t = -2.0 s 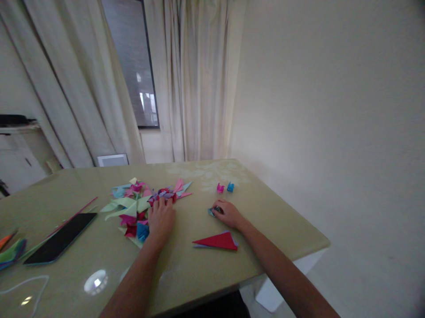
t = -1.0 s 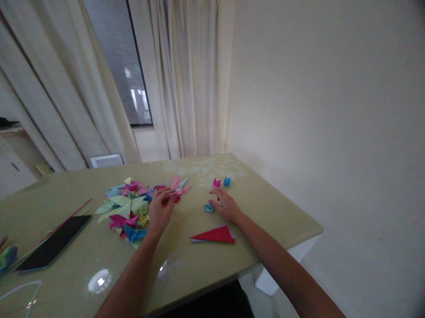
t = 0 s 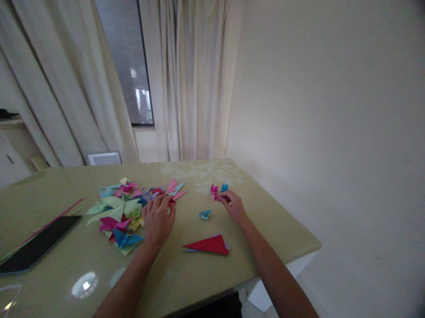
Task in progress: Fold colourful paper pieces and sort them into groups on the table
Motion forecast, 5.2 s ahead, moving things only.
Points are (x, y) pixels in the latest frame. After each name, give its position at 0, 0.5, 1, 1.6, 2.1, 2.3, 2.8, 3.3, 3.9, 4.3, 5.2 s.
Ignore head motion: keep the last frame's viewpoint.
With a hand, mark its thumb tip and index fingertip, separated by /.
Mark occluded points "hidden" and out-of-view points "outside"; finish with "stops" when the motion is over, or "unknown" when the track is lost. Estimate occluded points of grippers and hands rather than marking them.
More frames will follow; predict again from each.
small pink origami: (215, 196) (216, 211) stops
red pronged origami: (171, 204) (176, 210) (199, 218) (233, 194) (236, 192) stops
small dark red origami: hidden hidden (170, 203) (173, 205) (186, 209) (198, 215) (223, 203) (223, 208) stops
pink paper triangle: hidden hidden hidden (174, 200) (174, 200) (174, 200) (181, 209) (186, 205) (205, 198) (219, 201) (222, 234)
pink paper triangle: (171, 185) (171, 185) (171, 185) (171, 185) (171, 185) (171, 185) (171, 185) (171, 185) (171, 185) (173, 185) (165, 212)
light blue paper triangle: (178, 188) (178, 188) (178, 188) (178, 188) (178, 188) (178, 188) (178, 188) (178, 188) (178, 188) (181, 186) (150, 228)
left hand: (171, 205)/(173, 198) (175, 202)/(175, 201) (197, 215)/(200, 212) (171, 209)/(173, 201) (182, 210)/(185, 208) (193, 216)/(198, 213) (176, 212)/(174, 214) (182, 209)/(183, 208) (180, 207)/(181, 200) (181, 195)/(180, 189) (201, 234)/(205, 234)
right hand: (218, 197)/(217, 200) (215, 206)/(219, 209) (201, 214)/(202, 214) (237, 195)/(238, 195) (214, 199)/(214, 195) (199, 214)/(198, 214) (227, 203)/(228, 204) (216, 203)/(217, 198) (212, 200)/(209, 200) (212, 202)/(211, 202) (216, 234)/(214, 238)

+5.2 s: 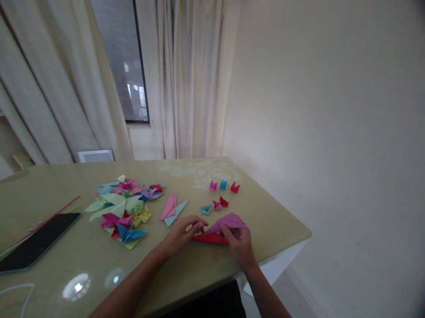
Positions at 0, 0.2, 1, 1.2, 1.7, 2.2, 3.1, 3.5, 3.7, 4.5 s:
pink paper triangle: (227, 223) (227, 226) (210, 232) (210, 235) (208, 235) (216, 238) stops
pink paper triangle: (169, 207) (169, 207) (172, 202) (174, 204) (172, 189) (209, 228) (233, 233) (225, 218) (223, 228) (222, 224)
left hand: (205, 225)/(208, 226) (204, 228)/(207, 229) (170, 210)/(170, 207) (167, 209)/(170, 203) (168, 196)/(166, 195) (203, 224)/(210, 224) (213, 244)/(221, 230) (204, 228)/(210, 231) (202, 226)/(206, 230) (203, 231)/(203, 211)
right hand: (219, 224)/(217, 229) (220, 228)/(218, 232) (219, 231)/(222, 220) (221, 229)/(222, 220) (218, 230)/(218, 226) (222, 231)/(222, 217) (217, 235)/(216, 237) (229, 227)/(237, 212) (228, 226)/(232, 217) (230, 221)/(232, 224)

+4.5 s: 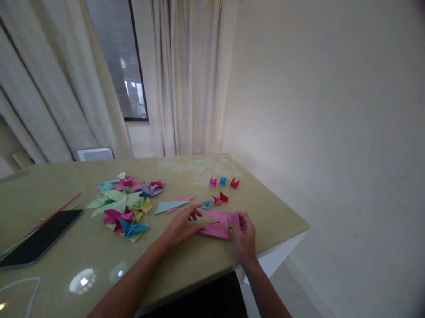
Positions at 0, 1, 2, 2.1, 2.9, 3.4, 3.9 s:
pink paper triangle: (222, 218) (211, 229) stops
light blue paper triangle: (168, 207) (179, 203) (209, 223) (213, 220) (217, 218) (208, 231) (201, 224)
pink paper triangle: (180, 204) (180, 204) (180, 204) (180, 204) (180, 203) (180, 197) (223, 255)
left hand: (204, 226)/(204, 207) (172, 206)/(172, 208) (207, 229)/(207, 225) (205, 225)/(206, 218) (175, 206)/(176, 201) (174, 201)/(174, 201) (214, 253)/(224, 251)
right hand: (230, 216)/(232, 219) (219, 226)/(219, 217) (218, 227)/(214, 228) (223, 223)/(220, 225) (225, 224)/(222, 221) (213, 230)/(212, 231) (213, 244)/(206, 233)

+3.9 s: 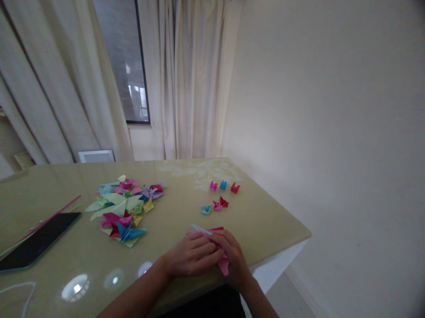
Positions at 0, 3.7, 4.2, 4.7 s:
pink paper triangle: (223, 263) (212, 216) (207, 218) (209, 227)
left hand: (213, 261)/(224, 258) (196, 219)/(195, 223) (196, 219)/(196, 223) (200, 226)/(203, 224)

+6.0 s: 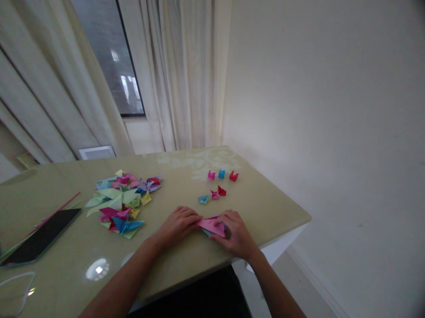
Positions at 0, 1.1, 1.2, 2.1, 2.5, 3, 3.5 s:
red paper triangle: hidden hidden hidden hidden (213, 222) (209, 226) (205, 230)
pale green paper cross: (112, 197) (112, 197) (112, 197) (112, 197) (112, 197) (112, 197) (108, 187)
left hand: (199, 226)/(203, 220) (199, 230)/(198, 227) (199, 228)/(198, 225) (202, 221)/(201, 221) (203, 223)/(201, 221) (193, 212)/(193, 213) (122, 188)/(124, 186)
right hand: (209, 236)/(214, 227) (210, 236)/(209, 222) (208, 236)/(209, 224) (214, 226)/(207, 213) (216, 221)/(214, 214) stops

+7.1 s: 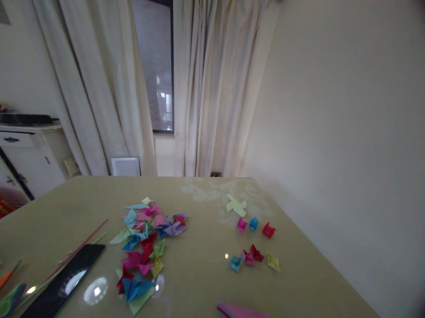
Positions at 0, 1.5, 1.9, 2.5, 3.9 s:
pink paper triangle: (240, 312) (240, 312) (240, 312) hidden outside
small yellow origami: (157, 267) (157, 267) (178, 268) (216, 271) hidden
small yellow origami: (274, 262) (274, 262) (274, 262) (274, 262) (259, 267)
small magenta origami: (145, 269) (145, 269) (170, 265) (210, 258) (233, 266)
small green origami: (158, 250) (158, 250) (158, 250) (158, 250) (225, 262)

